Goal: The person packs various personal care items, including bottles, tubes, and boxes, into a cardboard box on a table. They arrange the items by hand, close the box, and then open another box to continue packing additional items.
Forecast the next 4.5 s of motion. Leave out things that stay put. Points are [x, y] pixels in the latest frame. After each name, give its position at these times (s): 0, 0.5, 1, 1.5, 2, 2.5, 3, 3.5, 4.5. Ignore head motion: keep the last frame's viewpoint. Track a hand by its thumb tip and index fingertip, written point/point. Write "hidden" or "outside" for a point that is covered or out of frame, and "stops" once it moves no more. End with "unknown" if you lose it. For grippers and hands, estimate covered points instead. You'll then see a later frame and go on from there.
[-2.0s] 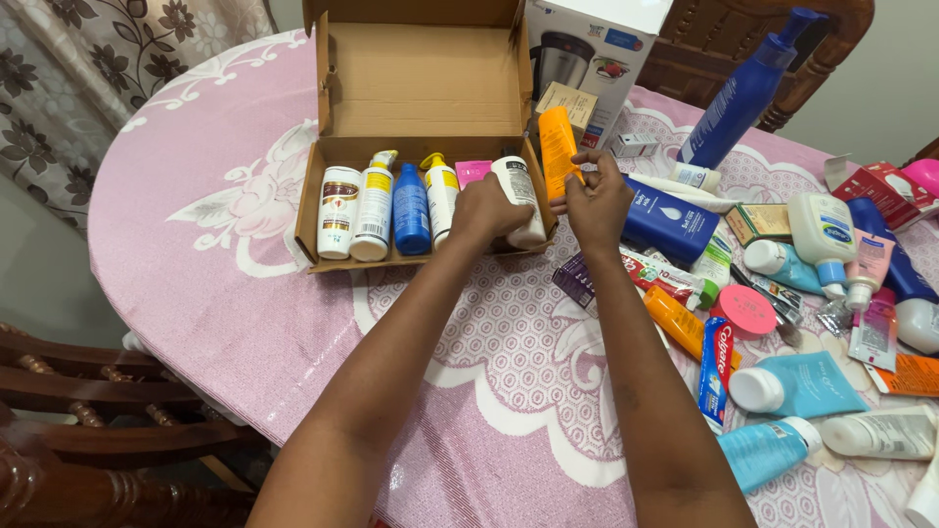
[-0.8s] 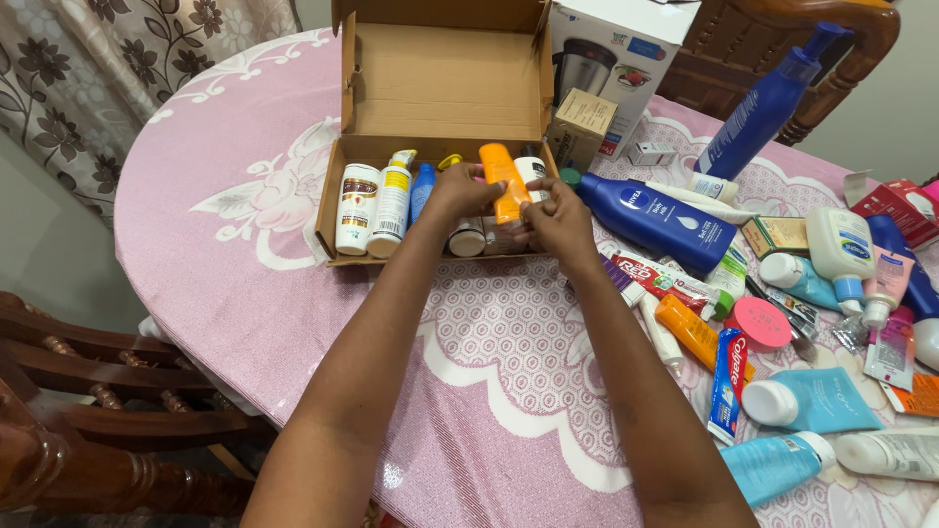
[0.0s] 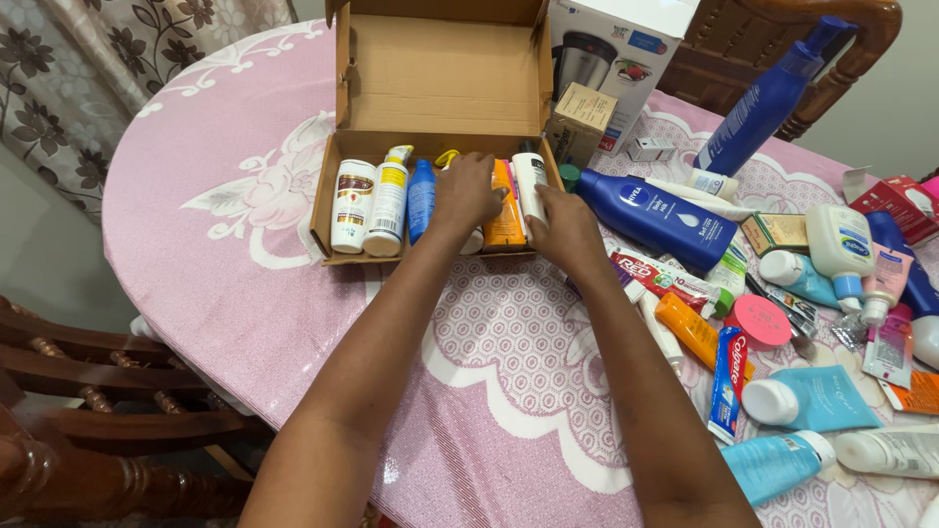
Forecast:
left hand: [505, 194]/[489, 160] [513, 197]/[505, 160] [510, 176]/[498, 141] [509, 179]/[498, 146] [565, 189]/[556, 146] [723, 262]/[722, 214] [793, 313]/[789, 270] [737, 240]/[726, 198] [642, 234]/[655, 192]
right hand: [530, 221]/[538, 187] [527, 229]/[527, 195] [517, 182]/[522, 148] [517, 185]/[522, 154] [562, 213]/[569, 184] [728, 274]/[742, 233] [800, 317]/[819, 284] [800, 282]/[821, 252] [706, 216]/[707, 202]

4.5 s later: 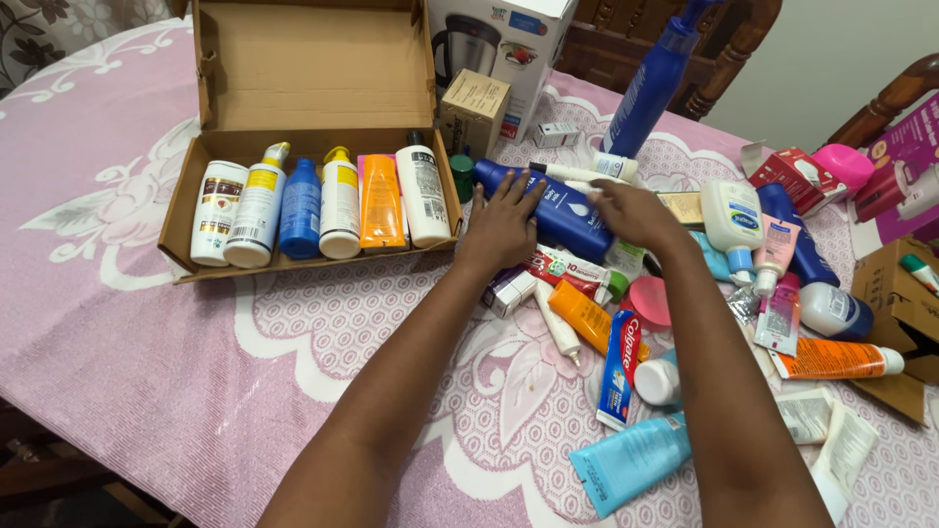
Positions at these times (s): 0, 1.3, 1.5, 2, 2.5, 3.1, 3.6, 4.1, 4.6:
blue Nivea body milk bottle: [555, 210] [555, 210] [555, 210] [555, 210] [555, 210] [548, 196] [536, 205] stops
slim white tube with black cap: [584, 176] [580, 176] [601, 154] [596, 147] [585, 187] stops
small purple and white carton: [509, 289] [509, 289] [509, 289] [509, 289] [509, 289] [509, 289] [482, 279] [493, 242] [494, 243]
left hand: [530, 223]/[540, 179] [530, 223]/[539, 180] [529, 223]/[538, 179] [531, 223]/[540, 179] [564, 206]/[548, 173] [545, 178]/[535, 159] [508, 166]/[502, 159] [458, 159]/[450, 155] [437, 162]/[436, 153]
right hand: [594, 200]/[598, 186] [622, 206]/[615, 186] [617, 186]/[622, 169] [618, 182]/[626, 167] [621, 187]/[622, 173] [551, 229]/[549, 179] [488, 305]/[475, 254] [489, 225]/[500, 208] [471, 182]/[463, 153]

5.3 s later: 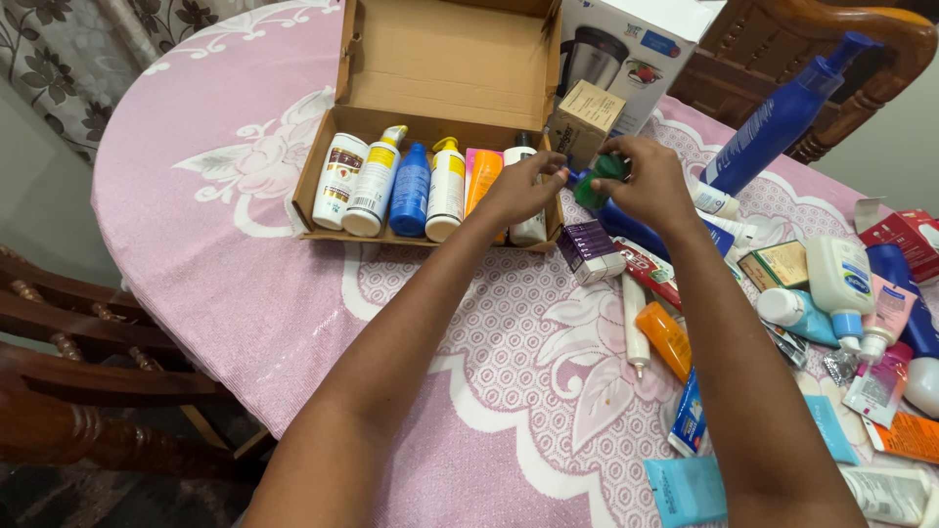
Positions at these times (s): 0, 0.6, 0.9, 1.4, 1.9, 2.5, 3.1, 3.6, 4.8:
blue Nivea body milk bottle: [646, 232] [646, 232] [645, 211] [703, 211] [696, 177] [654, 189] [652, 174] [636, 178] [636, 178]
small dark green bottle: [599, 182] [575, 202] stops
small beige and green carton: [776, 265] [776, 265] [776, 265] [776, 265] [776, 265] [776, 265] [776, 265] [776, 265] [809, 253]
left hand: [565, 176]/[561, 157] [569, 192]/[567, 164] [587, 194]/[587, 164] [597, 203]/[593, 170] [639, 181]/[632, 149] [635, 189]/[633, 158] [644, 211]/[657, 188] [688, 240]/[696, 204] [705, 279]/[701, 235]
right hand: [594, 186]/[603, 151] [596, 181]/[600, 160] [625, 238]/[644, 177] [687, 234]/[704, 177] [702, 148]/[731, 166] [686, 213]/[693, 216] [655, 278]/[664, 262] [750, 248]/[767, 246] [769, 270]/[785, 244]

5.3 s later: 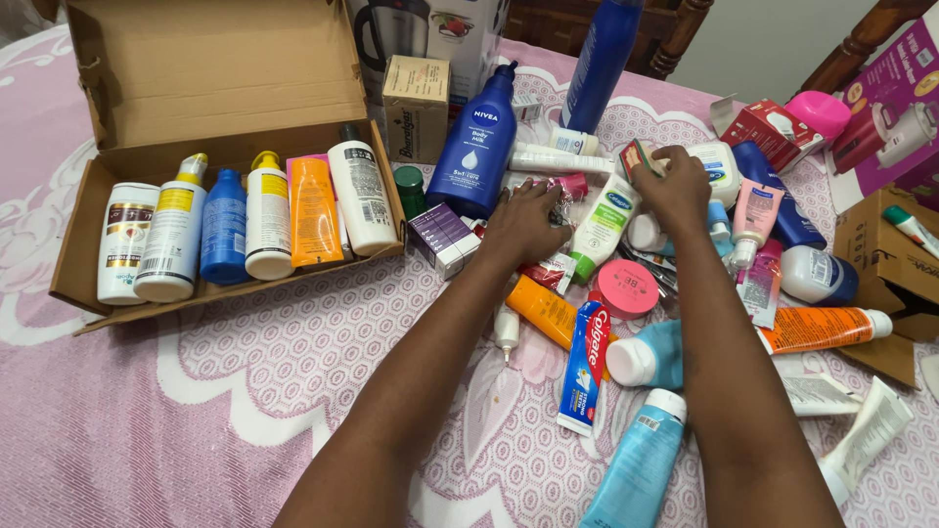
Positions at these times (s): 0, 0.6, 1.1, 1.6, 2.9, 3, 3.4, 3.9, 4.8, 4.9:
Cetaphil tube with green cap: [603, 224] [592, 230] [599, 203] [594, 184] [582, 203] stops
small shiny printed packets: [666, 273] [666, 273] [666, 273] [666, 273] [666, 273] [664, 269] [658, 255] [661, 256] [669, 217] [667, 215]
small blue tube with white cap: [653, 235] [653, 235] [653, 235] [653, 235] [677, 235] [682, 234] [673, 219] [670, 222] [685, 221] [685, 221]
left hand: [568, 231]/[555, 185] [598, 220]/[560, 176] [614, 250]/[584, 193] [613, 211]/[582, 167] [656, 230]/[659, 184] [666, 247]/[676, 223] [628, 228]/[653, 216] [629, 231]/[655, 214] [682, 216]/[670, 194] [676, 215]/[666, 193]
right hand: [636, 171]/[659, 156] [612, 181]/[634, 164] [616, 180]/[637, 164] [658, 169]/[665, 171] [710, 262]/[707, 253] [697, 276]/[693, 261] [668, 285]/[659, 249] [686, 267]/[681, 251] [717, 299]/[720, 272] [716, 298]/[724, 272]

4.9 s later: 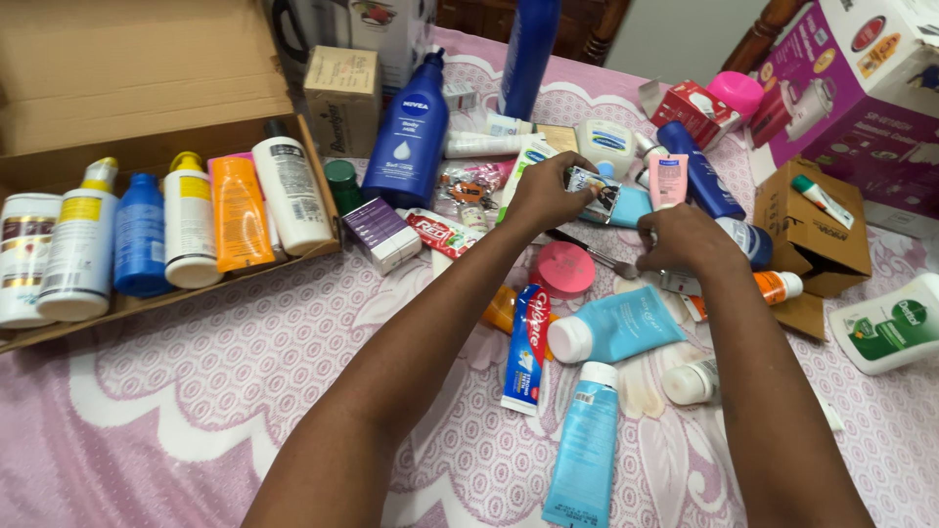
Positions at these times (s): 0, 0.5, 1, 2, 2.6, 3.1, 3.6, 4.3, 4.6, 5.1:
flat cardboard box with hinged lid: [147, 164] [147, 164] [147, 164] [147, 164] [147, 164] [147, 164] [147, 164] [147, 164] [156, 161] [167, 161]
small shiny printed packets: [594, 195] [565, 169] [440, 157] [137, 130] [208, 137] [222, 148] [225, 148] [232, 152] stops
left hand: [598, 194]/[589, 173] [526, 162]/[530, 152] [425, 150]/[431, 138] [109, 149]/[91, 120] [174, 144]/[172, 121] [183, 154]/[186, 138] [181, 151]/[185, 136] [137, 126]/[133, 109] [7, 99]/outside outside
right hand: [644, 271]/[650, 246] [591, 180]/[584, 151] [445, 153]/[451, 125] [140, 146]/[122, 115] [208, 132]/[190, 115] [235, 140]/[221, 136] [234, 143]/[216, 140] [240, 84]/[233, 79] [258, 60]/[264, 39] [265, 63]/[268, 47]

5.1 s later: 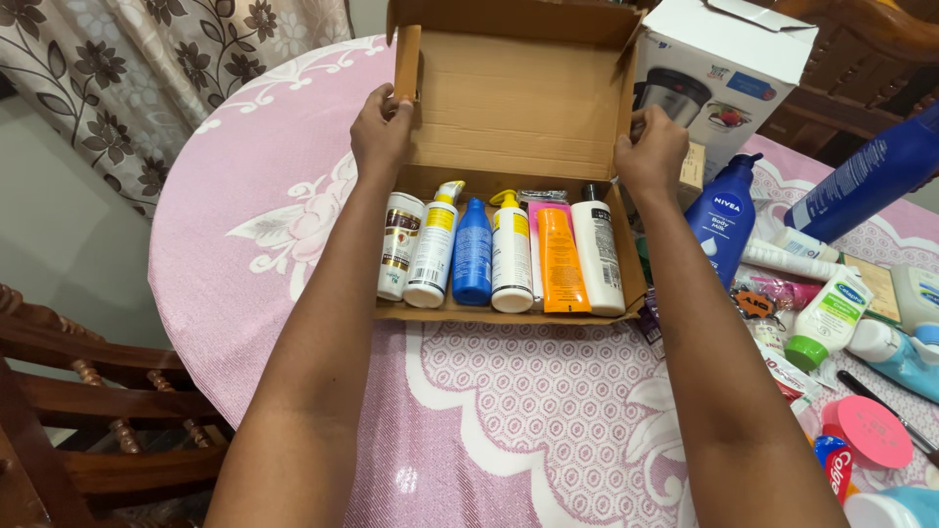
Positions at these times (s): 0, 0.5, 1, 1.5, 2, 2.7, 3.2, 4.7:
flat cardboard box with hinged lid: [508, 198] [507, 190] [513, 230] [513, 275] [509, 274] [501, 273] [501, 271] [507, 250]
left hand: [406, 99]/[386, 84] [313, 63]/[340, 43] [348, 125]/[380, 96] [374, 217]/[390, 184] [423, 322]/[420, 246] [469, 326]/[482, 250] [489, 349]/[511, 267] [437, 297]/[414, 239]
right hand: [622, 137]/[632, 124] [627, 171]/[657, 141] [690, 215]/[697, 124] [635, 279]/[643, 223] [628, 323]/[633, 264] [611, 329]/[595, 274] [605, 345]/[596, 279] [600, 315]/[623, 257]

